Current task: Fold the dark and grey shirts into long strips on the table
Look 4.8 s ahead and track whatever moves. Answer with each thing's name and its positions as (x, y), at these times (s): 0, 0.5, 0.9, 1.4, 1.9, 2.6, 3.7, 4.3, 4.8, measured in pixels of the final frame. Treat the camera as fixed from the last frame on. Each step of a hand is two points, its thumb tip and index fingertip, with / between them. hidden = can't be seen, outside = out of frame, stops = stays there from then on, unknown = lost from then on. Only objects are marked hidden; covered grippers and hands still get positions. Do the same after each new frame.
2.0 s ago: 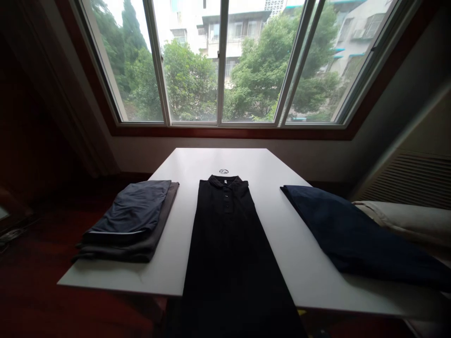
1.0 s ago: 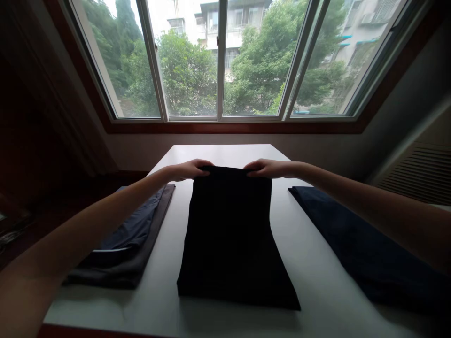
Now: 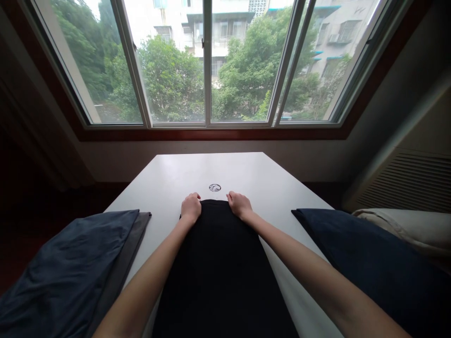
black polo shirt: (220, 268) (217, 253) (220, 248) stops
left hand: (196, 200)/(202, 200) (194, 189)/(194, 189) (173, 190)/(173, 188) (172, 187)/(168, 192) (168, 187)/(162, 195) (164, 189)/(162, 192) stops
right hand: (228, 195)/(229, 200) (227, 191)/(229, 197) (258, 184)/(257, 184) (258, 182)/(260, 189) (255, 182)/(261, 193) unknown

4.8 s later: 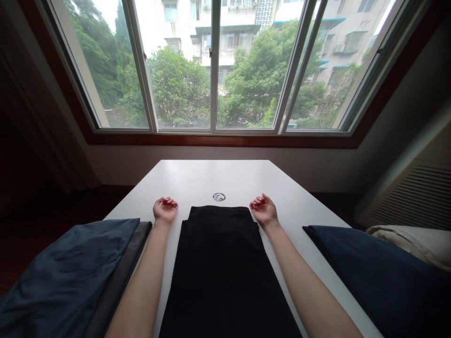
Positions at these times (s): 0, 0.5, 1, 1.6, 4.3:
right hand: (260, 194)/(265, 200) (256, 196)/(262, 195) (255, 203)/(260, 191) (254, 206)/(258, 193) unknown

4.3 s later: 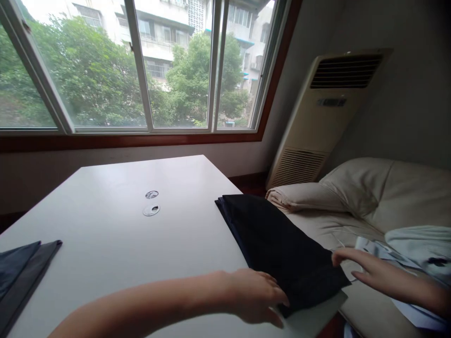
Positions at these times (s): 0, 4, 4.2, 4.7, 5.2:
blue-grey polo shirt with white trim: (14, 266) (151, 270) (158, 273) (161, 263) (164, 243)
left hand: (290, 331)/(292, 308) (89, 178)/(88, 163) (119, 219)/(118, 208) (109, 216)/(105, 214) (110, 197)/(113, 196)
right hand: (343, 255)/(339, 250) (166, 173)/(176, 161) (168, 209)/(172, 193) (175, 199)/(173, 194) (178, 184)/(175, 184)

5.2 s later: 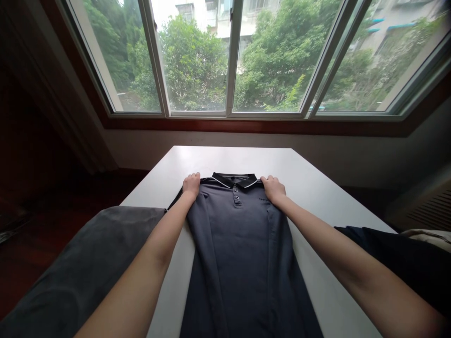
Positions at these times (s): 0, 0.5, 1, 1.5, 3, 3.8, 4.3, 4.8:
blue-grey polo shirt with white trim: (240, 246) (238, 229) (236, 226) (236, 225) (237, 233) (234, 235) (239, 258) (251, 271)
left hand: (197, 180)/(199, 179) (202, 168)/(203, 167) (202, 165)/(197, 169) (196, 168)/(191, 167) (177, 183)/(174, 178) (185, 184)/(189, 179) outside (104, 321)/(126, 328)
right hand: (268, 183)/(262, 182) (265, 171)/(258, 167) (274, 168)/(275, 166) (274, 169)/(281, 167) (278, 181)/(273, 176) (275, 292)/(246, 272) (294, 334)/outside outside

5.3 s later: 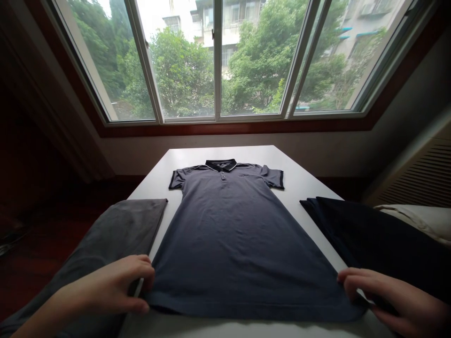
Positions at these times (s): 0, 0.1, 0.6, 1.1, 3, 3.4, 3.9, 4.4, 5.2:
blue-grey polo shirt with white trim: (233, 228) (232, 229) (232, 228) (230, 226) (220, 222) (219, 221) (233, 227) (226, 224) (229, 225)
left hand: (137, 301)/(146, 293) (156, 264)/(158, 261) (178, 183)/(170, 182) (172, 183)/(168, 180) (187, 186)/(188, 182) (178, 187)/(187, 182) (175, 186)/(183, 183) stops
right hand: (368, 304)/(352, 297) (357, 292)/(335, 277) (286, 187)/(283, 185) (280, 186)/(280, 183) (199, 175)/(201, 169) (231, 172)/(232, 167) (283, 182)/(291, 181) unknown

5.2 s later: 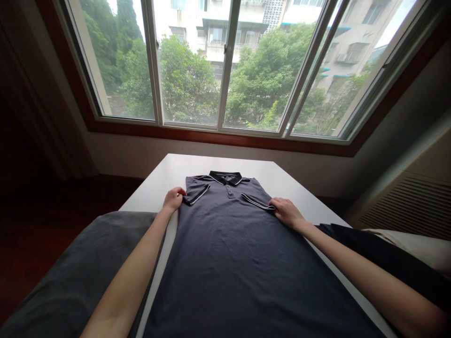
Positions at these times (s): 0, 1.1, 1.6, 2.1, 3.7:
blue-grey polo shirt with white trim: (234, 246) (226, 239) (221, 224) (220, 222) (233, 252)
left hand: (179, 196)/(186, 195) (179, 202)/(182, 197) (179, 199)/(180, 196) (175, 198)/(178, 196) outside/(161, 331)
right hand: (277, 211)/(269, 207) (209, 182)/(206, 182) (185, 178)/(188, 178) (187, 173)/(189, 176) (183, 189)/(184, 190)

